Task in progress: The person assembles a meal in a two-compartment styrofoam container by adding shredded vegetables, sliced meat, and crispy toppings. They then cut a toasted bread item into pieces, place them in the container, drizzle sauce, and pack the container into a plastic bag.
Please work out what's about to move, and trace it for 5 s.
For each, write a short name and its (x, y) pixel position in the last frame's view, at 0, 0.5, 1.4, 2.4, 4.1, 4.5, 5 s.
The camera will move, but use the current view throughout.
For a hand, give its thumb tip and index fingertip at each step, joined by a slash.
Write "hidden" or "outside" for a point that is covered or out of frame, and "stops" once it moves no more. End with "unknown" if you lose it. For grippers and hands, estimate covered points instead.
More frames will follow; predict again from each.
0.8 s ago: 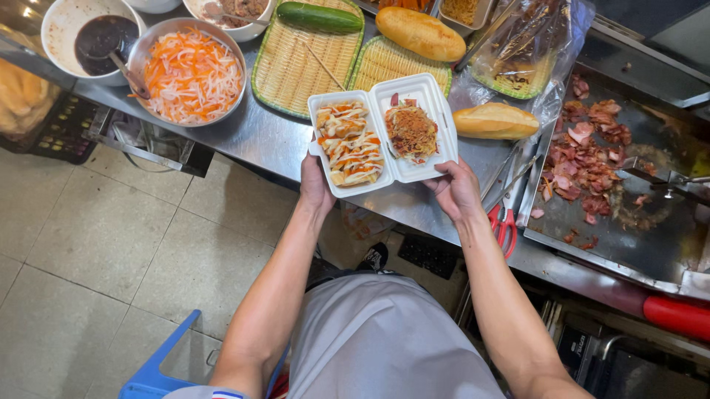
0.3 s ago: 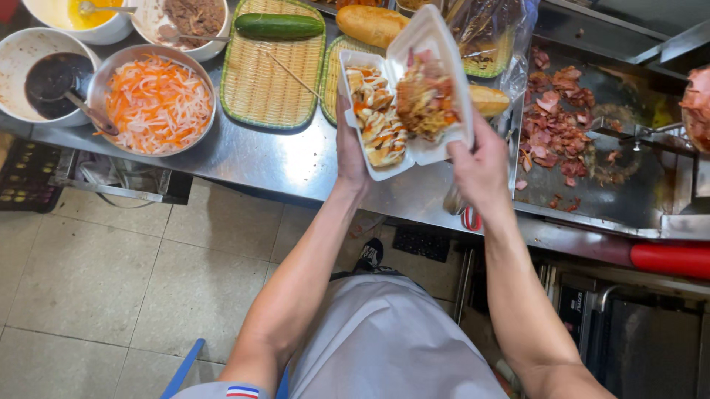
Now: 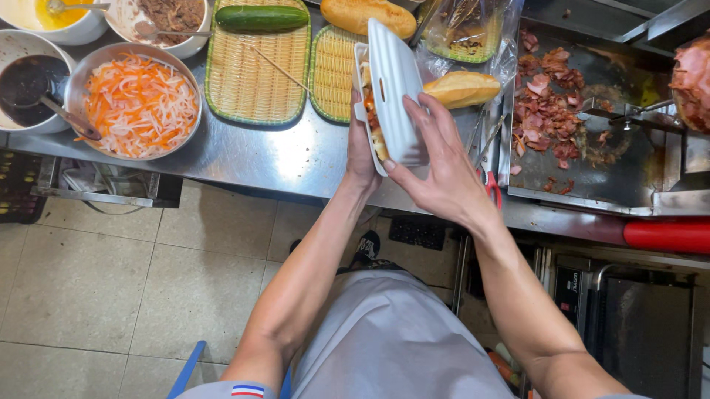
white styrofoam clamshell container: (388, 98) (404, 120) (424, 161) (416, 144) stops
translucent plastic bag: hidden hidden hidden hidden hidden (243, 122) (283, 143)
left hand: (352, 96)/(389, 82) (370, 108)/(408, 99) (404, 150)/(418, 158) (407, 179)/(363, 156) outside (175, 92)/(210, 78) (269, 91)/(273, 76)
right hand: (401, 157)/(411, 98) (421, 119)/(418, 78) (428, 160)/(451, 133) (418, 151)/(460, 120) outside (298, 110)/(298, 104) (307, 109)/(306, 97)

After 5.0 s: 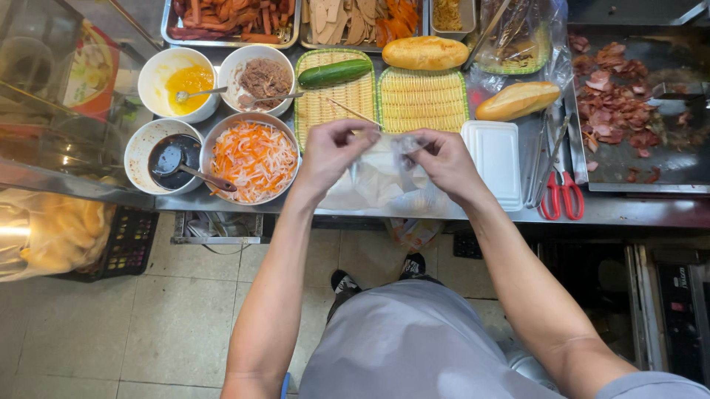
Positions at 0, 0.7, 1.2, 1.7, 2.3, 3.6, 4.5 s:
white styrofoam clamshell container: (493, 163) (493, 163) (493, 163) (493, 163) (493, 163) (410, 157) (527, 152)
translucent plastic bag: (383, 177) (394, 139) (387, 174) (362, 182) (358, 173) (389, 137) (523, 157)
left hand: (371, 136)/(371, 123) (351, 156)/(368, 153) (381, 151)/(377, 160) (282, 163)/(282, 164) (306, 183)/(300, 183) (418, 170)/(396, 131) (467, 156)/(460, 153)
right hand: (401, 145)/(396, 135) (443, 124)/(441, 138) (399, 149)/(395, 144) (426, 166)/(428, 161) (408, 147)/(409, 125) (446, 160)/(414, 160) (546, 164)/(532, 162)

